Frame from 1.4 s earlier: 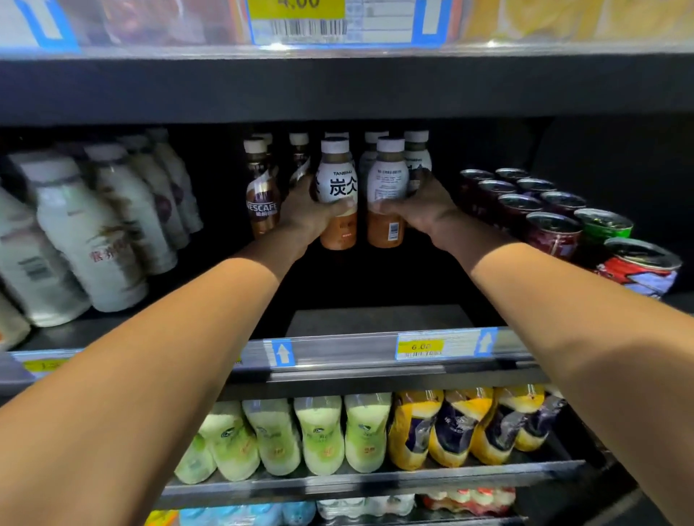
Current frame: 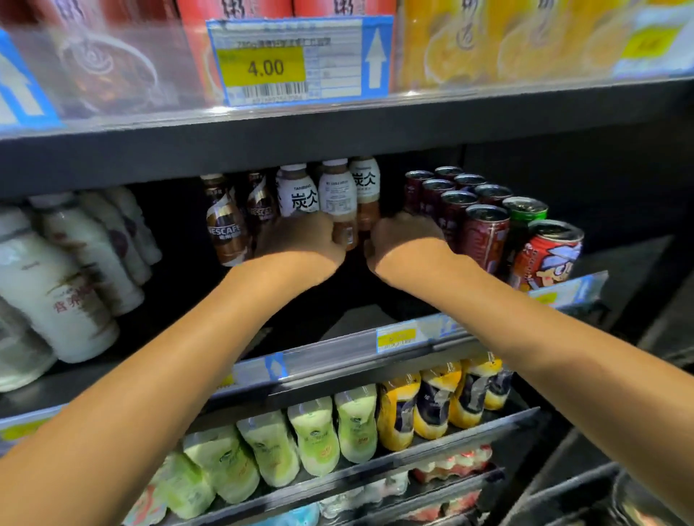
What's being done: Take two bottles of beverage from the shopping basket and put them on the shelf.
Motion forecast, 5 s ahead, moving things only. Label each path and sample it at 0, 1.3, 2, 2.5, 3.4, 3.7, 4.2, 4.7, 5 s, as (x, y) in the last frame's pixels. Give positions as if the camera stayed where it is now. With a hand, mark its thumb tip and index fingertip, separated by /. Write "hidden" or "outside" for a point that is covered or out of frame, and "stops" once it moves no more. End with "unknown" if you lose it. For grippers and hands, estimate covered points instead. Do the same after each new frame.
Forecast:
left hand: (343, 229)/(326, 244) outside outside outside/(644, 516) outside outside outside outside outside
right hand: (373, 241)/(379, 232) outside outside outside outside outside outside outside outside

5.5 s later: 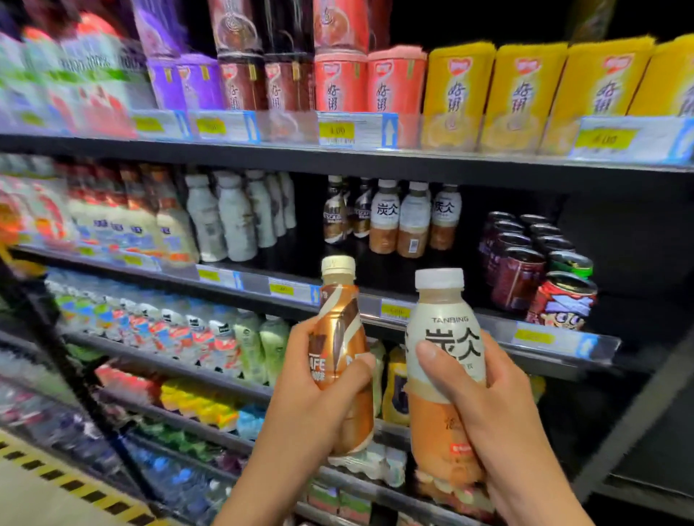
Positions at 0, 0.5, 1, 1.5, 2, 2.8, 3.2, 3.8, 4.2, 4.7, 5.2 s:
brown Nescafe coffee bottle: (339, 356) (341, 245) (348, 221) (354, 217) (356, 213) stops
white and orange Tanbing coffee bottle: (446, 377) (412, 257) (432, 233) (447, 230) (445, 224) stops
left hand: (373, 354)/(350, 327) (351, 232)/(341, 236) (356, 223)/(338, 210) (360, 223)/(347, 208) (360, 220)/(350, 214) (360, 217)/(348, 213) (371, 232)/(370, 243) (518, 436)/(509, 433) outside outside outside
right hand: (417, 354)/(421, 332) (393, 229)/(396, 247) (410, 235)/(432, 225) (422, 231)/(456, 219) (428, 229)/(460, 222) (429, 226)/(454, 226) (424, 248)/(438, 247) (584, 514)/outside outside outside outside

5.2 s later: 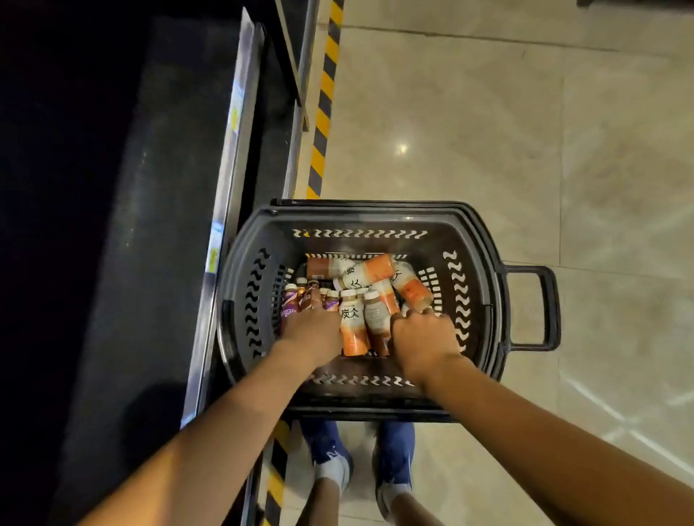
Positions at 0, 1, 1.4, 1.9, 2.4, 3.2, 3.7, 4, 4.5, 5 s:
white and orange Tanbing coffee bottle: (378, 322) (378, 324) (439, 339) hidden hidden hidden hidden hidden hidden hidden
left hand: (332, 327)/(331, 324) (338, 309)/(320, 309) (361, 286)/(332, 276) unknown
right hand: (407, 341)/(401, 332) (367, 300)/(376, 304) (407, 272)/(407, 292) unknown

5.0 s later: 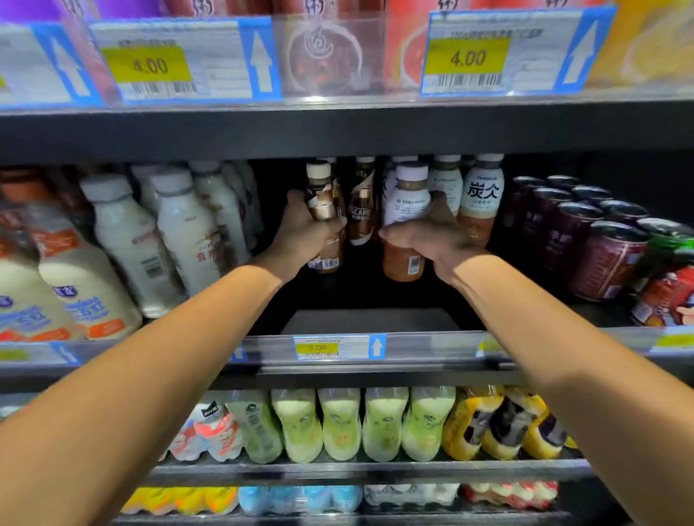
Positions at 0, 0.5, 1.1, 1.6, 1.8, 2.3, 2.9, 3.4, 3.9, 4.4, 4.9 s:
left hand: (342, 221)/(316, 203) (344, 217)/(321, 198) (348, 215)/(318, 198) (398, 266)/(381, 283) (546, 363)/(524, 349) outside outside outside outside outside outside
right hand: (375, 232)/(410, 204) (380, 224)/(413, 202) (376, 225)/(415, 208) (441, 271)/(461, 289) (565, 354)/(578, 374) outside outside outside outside outside outside

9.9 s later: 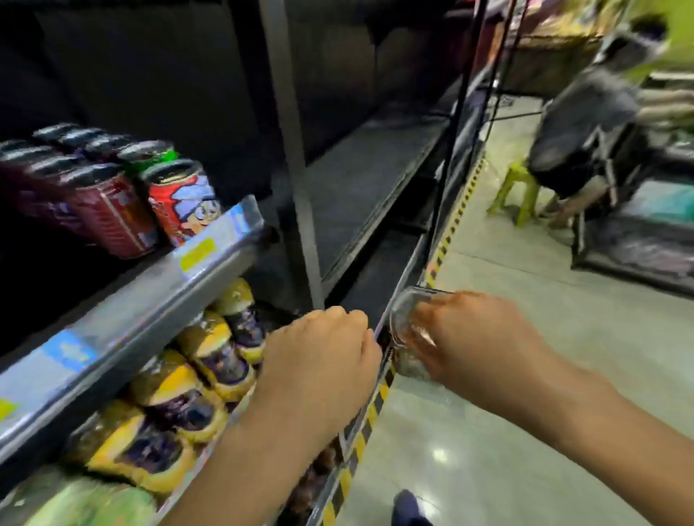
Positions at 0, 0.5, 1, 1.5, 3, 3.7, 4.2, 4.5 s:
orange and purple Nescafe bottle: hidden hidden (423, 349) (423, 349) (475, 253) (478, 168) (417, 215) (345, 468)
white and orange Tanbing coffee bottle: hidden (443, 339) (443, 339) (443, 339) (506, 248) (523, 170) (467, 173) (444, 307)
left hand: (367, 330)/(350, 352) (471, 302)/(462, 306) (467, 282)/(460, 286) (438, 331)/(435, 332) (488, 246)/(479, 243) (498, 157)/(489, 150) (449, 187)/(427, 175) (391, 391)/(342, 403)
right hand: (396, 321)/(417, 328) (504, 307)/(511, 298) (499, 284)/(500, 289) (461, 328)/(463, 329) (496, 244)/(504, 248) (508, 165)/(510, 166) (444, 176)/(434, 173) (397, 317)/(370, 294)

